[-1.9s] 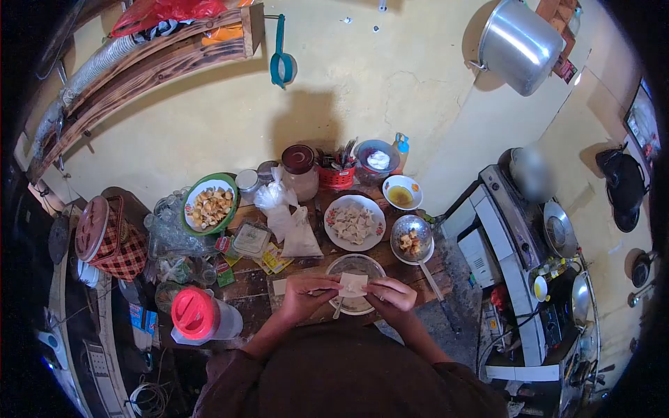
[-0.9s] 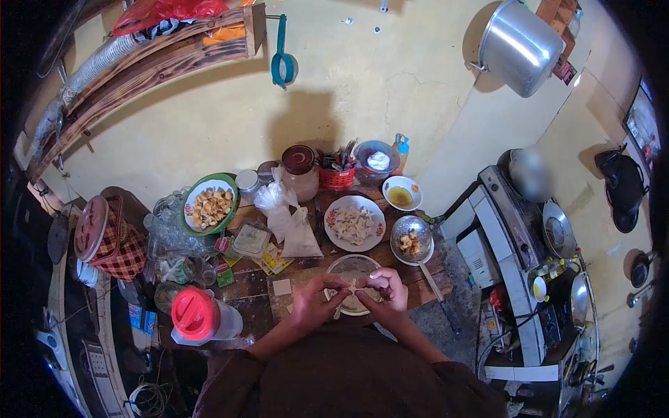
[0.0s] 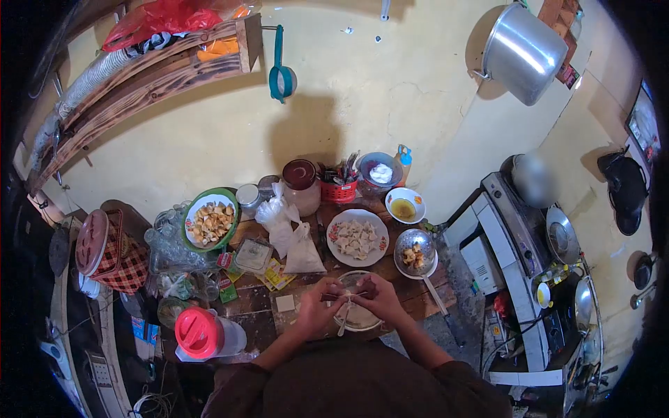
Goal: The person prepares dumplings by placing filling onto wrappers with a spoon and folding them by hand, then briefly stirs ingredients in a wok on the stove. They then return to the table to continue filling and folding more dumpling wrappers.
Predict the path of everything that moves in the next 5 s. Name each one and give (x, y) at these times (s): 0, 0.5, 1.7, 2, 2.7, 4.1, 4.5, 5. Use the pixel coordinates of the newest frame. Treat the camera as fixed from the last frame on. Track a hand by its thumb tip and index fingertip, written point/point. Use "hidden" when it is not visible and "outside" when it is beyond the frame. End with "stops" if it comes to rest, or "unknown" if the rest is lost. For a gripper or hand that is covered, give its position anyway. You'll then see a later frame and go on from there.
square dumpling wrapper: (348, 297) (370, 218) hidden hidden hidden hidden hidden hidden
metal spatula with wooden handle: hidden hidden hidden (581, 352) (581, 352) (597, 326) (581, 322) (591, 323)
left hand: (345, 299)/(339, 283) (321, 296)/(317, 279) (447, 338)/(450, 332) (519, 368)/(523, 365) (550, 362)/(551, 360) (486, 376)/(481, 373) (485, 382)/(479, 380) (488, 379)/(481, 378)
right hand: (353, 298)/(359, 285) (370, 217)/(373, 213) (479, 341)/(478, 338) (522, 391)/(522, 391) (540, 406)/(540, 410) (598, 347)/(597, 345) (588, 332)/(585, 333) (598, 338)/(595, 336)

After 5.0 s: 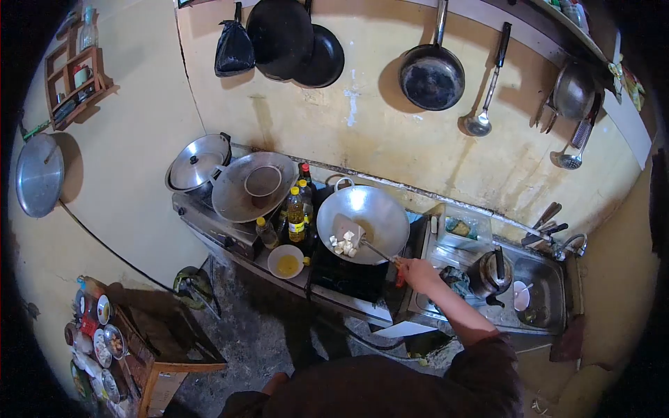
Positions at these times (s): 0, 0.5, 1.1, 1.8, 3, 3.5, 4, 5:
metal spatula with wooden handle: (372, 248) (406, 230) (369, 246) (380, 247) (388, 230) (425, 266) (422, 272) (339, 336)
right hand: (401, 266)/(399, 263) (419, 247)/(417, 242) (399, 255)/(391, 254) (398, 265)/(397, 263) (409, 249)/(404, 240) (453, 303)/(453, 291) (451, 309)/(452, 301) (233, 349)/(234, 350)

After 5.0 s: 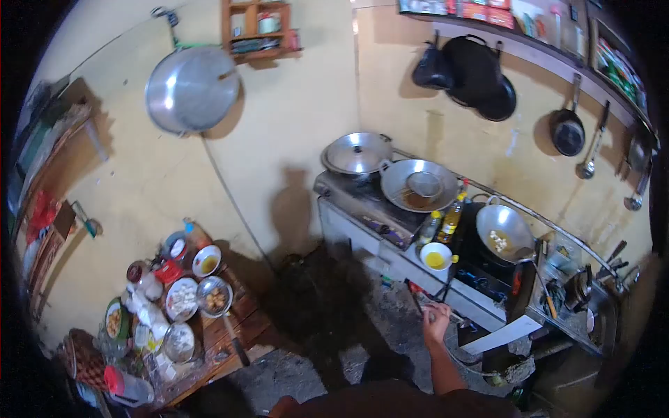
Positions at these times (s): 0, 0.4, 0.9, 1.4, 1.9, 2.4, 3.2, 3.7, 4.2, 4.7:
long-handled metal strainer: (216, 301) (216, 301) (216, 301) (217, 299) (224, 298) (188, 300) stops
metal spoon: hidden hidden (174, 357) (174, 357) (174, 357) (174, 357) (162, 333) (146, 326) (153, 332) (155, 335)
right hand: (428, 310)/(428, 311) (341, 295)/(346, 286) (208, 297)/(205, 287) (205, 354)/(212, 330) (243, 340)/(247, 323) (179, 335)/(173, 324) (162, 334)/(160, 332) (148, 326)/(146, 324) (155, 332)/(153, 329) (156, 333)/(154, 330)

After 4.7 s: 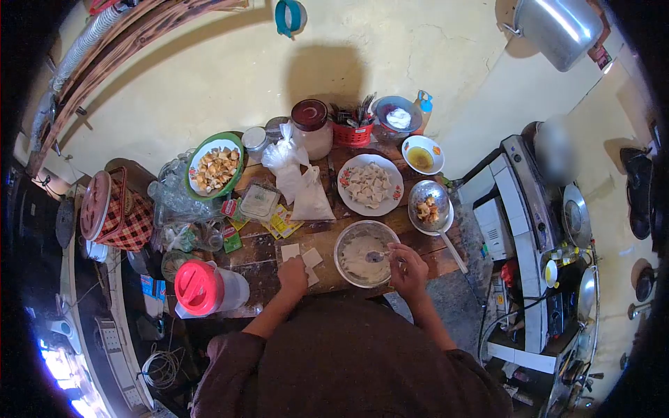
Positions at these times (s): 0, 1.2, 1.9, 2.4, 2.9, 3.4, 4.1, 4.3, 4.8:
metal spoon: (384, 255) (377, 255) (356, 265) (378, 253) (386, 249) (381, 255) (392, 249) (389, 244) (351, 278)
square dumpling wrapper: hidden hidden (331, 254) (325, 253) (355, 257) (354, 259) (345, 257) stops
left hand: (306, 276)/(299, 265) (309, 277)/(303, 271) (327, 249)/(333, 252) (324, 247)/(329, 246) (343, 255)/(352, 249) (345, 257)/(356, 252) (337, 257)/(347, 251) (331, 253)/(339, 247) (329, 251)/(334, 239)
right hand: (393, 256)/(395, 252) (382, 255)/(383, 248) (359, 263)/(360, 261) (392, 245)/(398, 241) (409, 246)/(412, 244) (400, 253)/(401, 249) (413, 247)/(415, 244) (404, 242)/(409, 240) (359, 280)/(356, 269)

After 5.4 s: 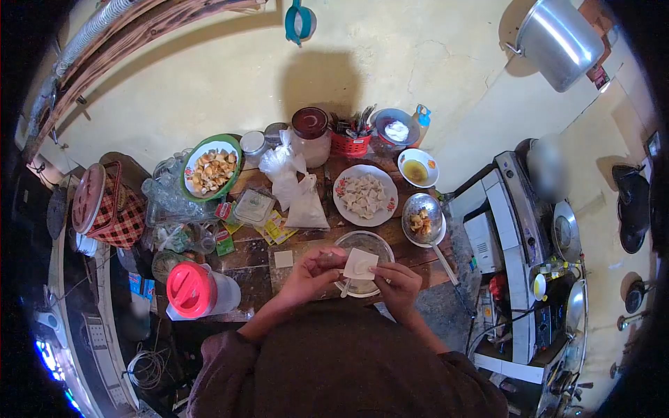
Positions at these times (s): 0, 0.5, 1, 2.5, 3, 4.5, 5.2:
metal spoon: (346, 286) (346, 286) (346, 286) (346, 286) (346, 286) (345, 281) (375, 253)
square dumpling wrapper: (361, 264) (355, 272) (358, 271) (350, 255) (387, 191) hidden hidden
square dumpling wrapper: hidden hidden hidden hidden hidden (293, 259) (317, 255)
left hand: (338, 269)/(341, 248) (336, 279)/(341, 270) (348, 279)/(349, 272) (344, 261)/(340, 243) (299, 283)/(297, 270) (300, 261)/(295, 262) (316, 255)/(318, 258)
right hand: (373, 276)/(373, 268) (368, 282)/(367, 274) (365, 279)/(374, 270) (358, 254)/(363, 242) (394, 190)/(392, 189) (358, 279)/(348, 274) (378, 258)/(382, 253)

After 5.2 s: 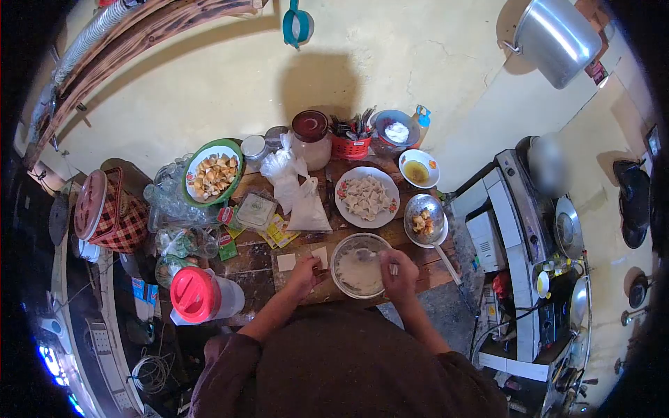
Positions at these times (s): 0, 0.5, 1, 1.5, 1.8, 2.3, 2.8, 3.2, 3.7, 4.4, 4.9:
metal spoon: (376, 256) (351, 264) (369, 257) (367, 260) (379, 258) (383, 258) (383, 262) (386, 258) (349, 288) stops
square dumpling wrapper: (320, 258) (328, 265) (327, 264) (327, 264) (327, 256) (353, 266) (351, 268) (341, 260) (338, 262) (359, 264) (361, 278)
left hand: (318, 258)/(321, 261) (325, 263)/(331, 262) (323, 264)/(329, 261) (323, 262)/(329, 260) (320, 256)/(325, 254) (341, 270)/(350, 263) (339, 272)/(348, 265) (329, 265)/(338, 257) (328, 266)/(335, 254) (340, 280)/(342, 256) (350, 285)/(354, 278)
right hand: (380, 259)/(384, 254) (351, 264)/(352, 258) (373, 252)/(375, 249) (371, 255)/(373, 252) (398, 250)/(400, 248) (402, 254)/(404, 253) (397, 261)/(394, 257) (402, 252)/(404, 252) (355, 288)/(354, 279) (372, 275)/(373, 267) (368, 286)/(374, 282)

